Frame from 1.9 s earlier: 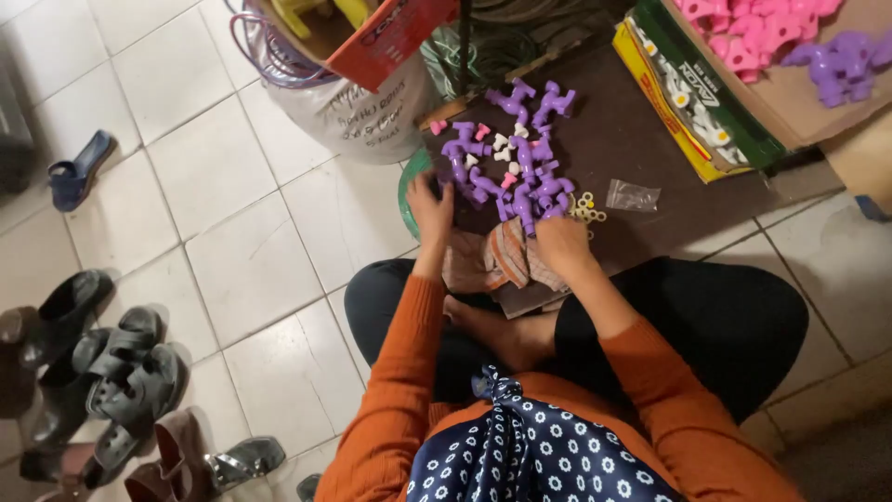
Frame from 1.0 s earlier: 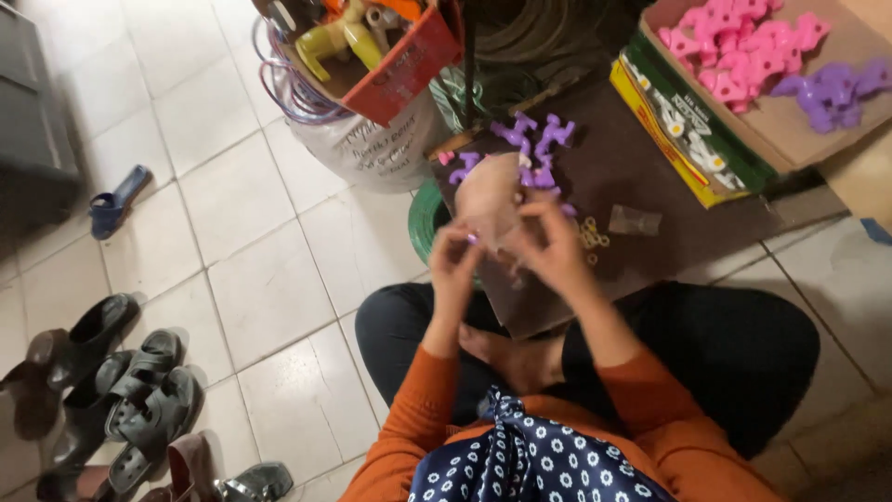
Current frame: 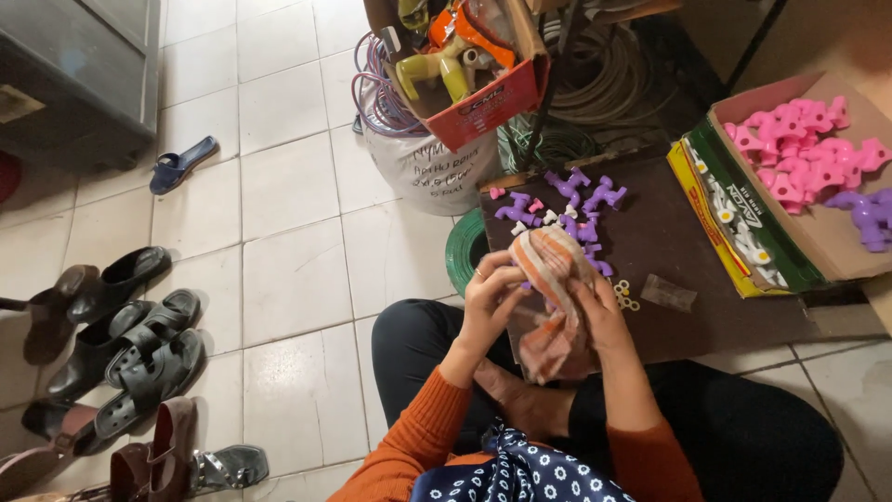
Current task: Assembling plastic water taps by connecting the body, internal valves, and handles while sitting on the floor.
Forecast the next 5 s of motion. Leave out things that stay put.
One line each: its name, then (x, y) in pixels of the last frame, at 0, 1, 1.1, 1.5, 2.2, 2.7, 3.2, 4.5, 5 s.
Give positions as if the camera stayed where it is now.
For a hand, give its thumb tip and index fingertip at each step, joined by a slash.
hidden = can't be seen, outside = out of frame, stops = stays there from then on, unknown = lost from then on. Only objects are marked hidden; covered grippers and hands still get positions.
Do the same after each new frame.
striped pinkish cloth: (553, 296) (547, 281) (549, 286) (582, 277) (590, 273) (523, 291) (499, 279) (588, 273) (540, 333)
purple plastic tap body: (527, 286) (498, 281) (490, 279) (511, 271) (511, 272) hidden hidden (499, 271) (532, 281)
left hand: (528, 285)/(530, 278) (542, 293)/(489, 279) (533, 285)/(480, 278) (524, 283)/(504, 261) (513, 266)/(521, 251) (518, 269)/(526, 258) (500, 267)/(519, 283) (523, 286)/(500, 260) (529, 298)/(520, 279)
right hand: (567, 277)/(564, 264) (564, 295)/(572, 280) (573, 297)/(581, 279) (598, 298)/(604, 292) (606, 277)/(616, 257) (532, 294)/(544, 280) (520, 307)/(519, 268) (586, 276)/(621, 253) (535, 308)/(544, 254)

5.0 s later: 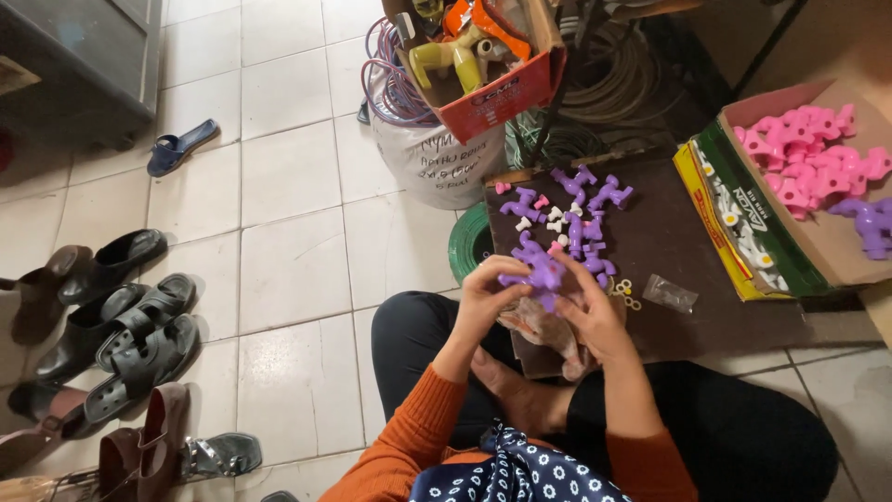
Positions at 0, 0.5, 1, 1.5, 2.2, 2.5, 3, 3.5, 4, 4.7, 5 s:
striped pinkish cloth: (548, 328) (579, 329) stops
purple plastic tap body: (541, 276) (518, 278) (507, 278) (524, 303) (536, 310) (541, 319) (536, 322) (528, 335) (514, 337) (513, 325) (513, 326)
small white ring washer: hidden hidden hidden hidden (618, 261) (544, 281) (536, 286) (530, 303) (526, 310) (513, 294) (512, 295)
left hand: (538, 293)/(530, 274) (527, 274)/(518, 256) (506, 272)/(496, 248) (515, 270)/(527, 264) (529, 279)/(542, 267) (536, 287)/(544, 275) (534, 293)/(540, 281) (530, 308)/(534, 299) (519, 310)/(527, 301) (506, 294)/(518, 287) (504, 296)/(516, 285)
right hand: (544, 303)/(553, 250) (533, 295)/(526, 286) (637, 269)/(639, 258) (622, 287)/(624, 282) (620, 256)/(623, 245) (548, 280)/(553, 265) (535, 289)/(539, 276) (527, 305)/(531, 293) (526, 301)/(531, 285) (663, 299)/(670, 282) (677, 292)/(681, 278)

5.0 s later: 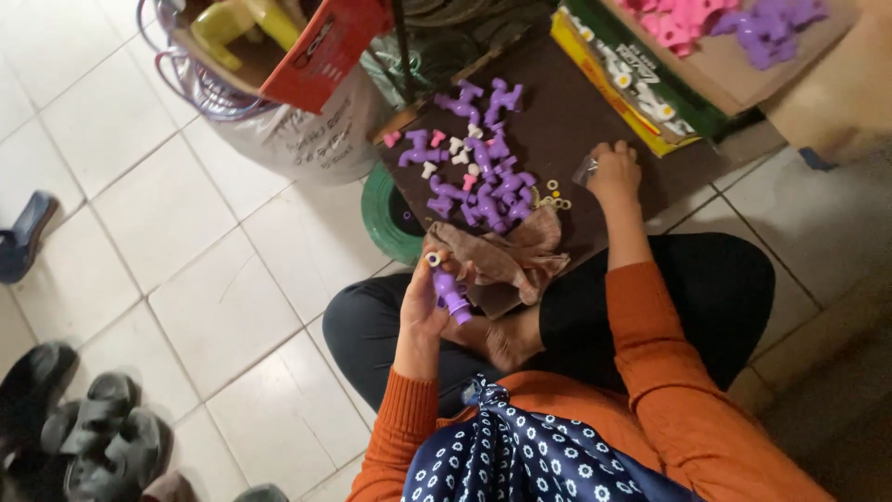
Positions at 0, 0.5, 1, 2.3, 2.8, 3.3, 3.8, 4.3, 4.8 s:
purple plastic tap body: (447, 290) (442, 285) (435, 286) (467, 287) stops
purple plastic tap spout: (498, 142) (498, 142) (495, 142) (443, 265) (442, 264) (440, 263) (438, 277) (442, 259) (446, 259)
left hand: (426, 264)/(434, 248) (417, 258)/(422, 243) (413, 259)/(415, 251) (444, 257)/(447, 240) (440, 259)/(445, 243) (440, 264)/(441, 251) stops
right hand: (595, 175)/(595, 159) (546, 126)/(545, 121) (503, 122)/(494, 118) (446, 258)/(432, 263) (441, 260)/(438, 264) (436, 288)/(415, 269) (433, 285)/(424, 284) (439, 290)/(415, 259) (437, 283)/(430, 264)

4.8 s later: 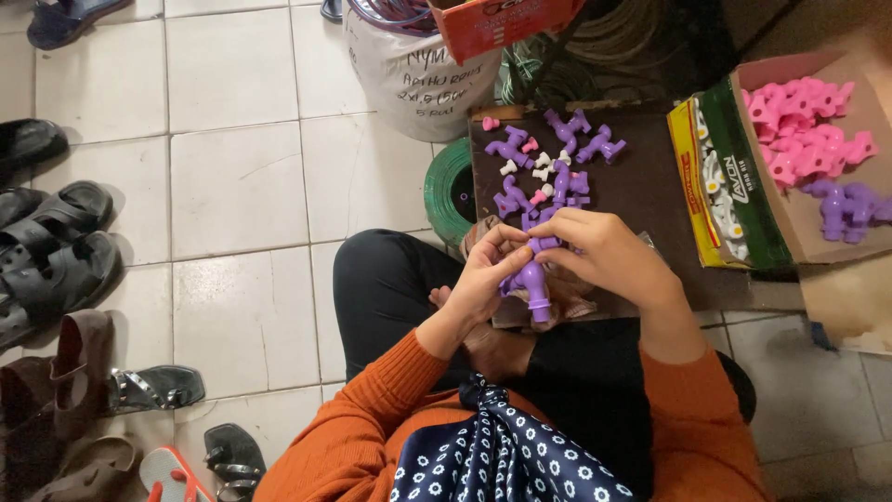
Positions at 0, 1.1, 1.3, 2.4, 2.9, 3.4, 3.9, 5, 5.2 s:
purple plastic tap body: (534, 284) (539, 279) (540, 280) (542, 290) (542, 286) (536, 272) (529, 268) outside (891, 201)
purple plastic tap spout: (545, 244) (551, 243) (552, 247) (557, 256) (559, 261) (556, 249) (544, 252) hidden hidden
left hand: (527, 250)/(525, 237) (533, 255)/(521, 225) (536, 255)/(520, 227) (551, 282)/(544, 247) (558, 287)/(550, 248) (551, 277)/(539, 241) (546, 280)/(534, 248) (541, 265)/(545, 244) (551, 289)/(560, 272)
right hand: (533, 259)/(534, 239) (542, 263)/(540, 230) (540, 259)/(543, 237) (552, 247)/(563, 241) (560, 242)/(565, 249) (587, 229)/(556, 232) (548, 236)/(548, 241) (872, 205)/outside (838, 203)/(871, 205)

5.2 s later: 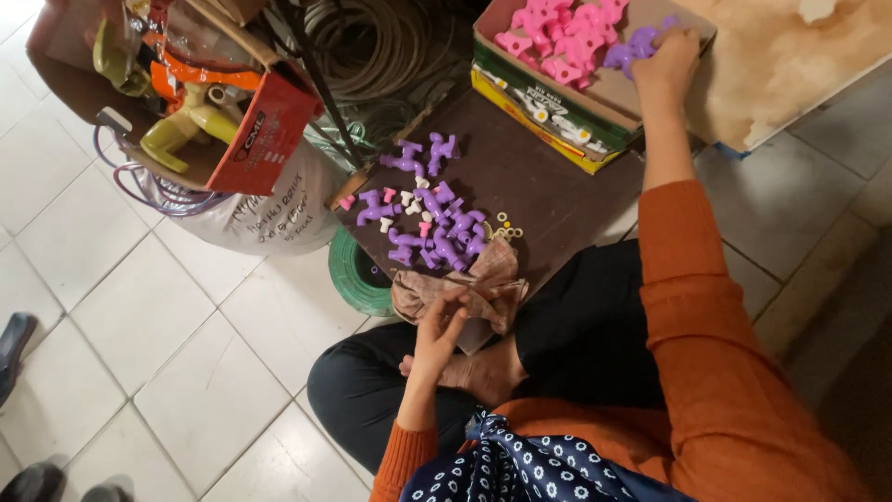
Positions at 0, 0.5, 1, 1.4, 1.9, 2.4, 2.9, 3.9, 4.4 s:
left hand: (463, 311)/(463, 290) (471, 315)/(472, 294) (468, 328)/(460, 324) (484, 347)/(481, 332) (491, 352)/(488, 326) (488, 301)/(479, 292) (478, 284)/(468, 287) (476, 284)/(466, 284) (479, 295)/(469, 291)

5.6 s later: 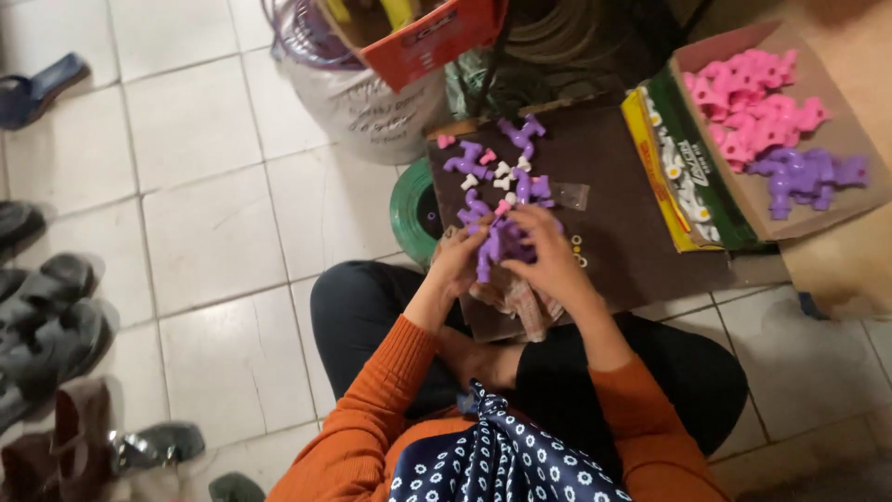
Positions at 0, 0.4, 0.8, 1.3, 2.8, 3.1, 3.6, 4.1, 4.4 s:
striped pinkish cloth: (519, 297) (496, 285) (504, 274) (515, 260) (530, 269) (537, 262) (535, 271) (520, 272) (524, 272)
purple plastic tap body: (493, 247) (456, 248) (455, 245) (475, 235) (429, 237) (476, 255) (487, 276) (445, 263) (417, 243)
left hand: (487, 224)/(492, 218) (442, 225)/(454, 215) (468, 242)/(461, 231) (487, 248)/(466, 218) (433, 217)/(418, 207) (495, 247)/(472, 204) (516, 279)/(483, 205) (453, 240)/(459, 210) (406, 226)/(430, 216)
right hand: (506, 263)/(510, 219) (520, 296)/(530, 290) (479, 234)/(480, 228) (497, 235)/(495, 215) (508, 247)/(513, 227) (497, 237)/(498, 207) (502, 225)/(492, 217) (461, 267)/(472, 243) (480, 277)/(465, 263)

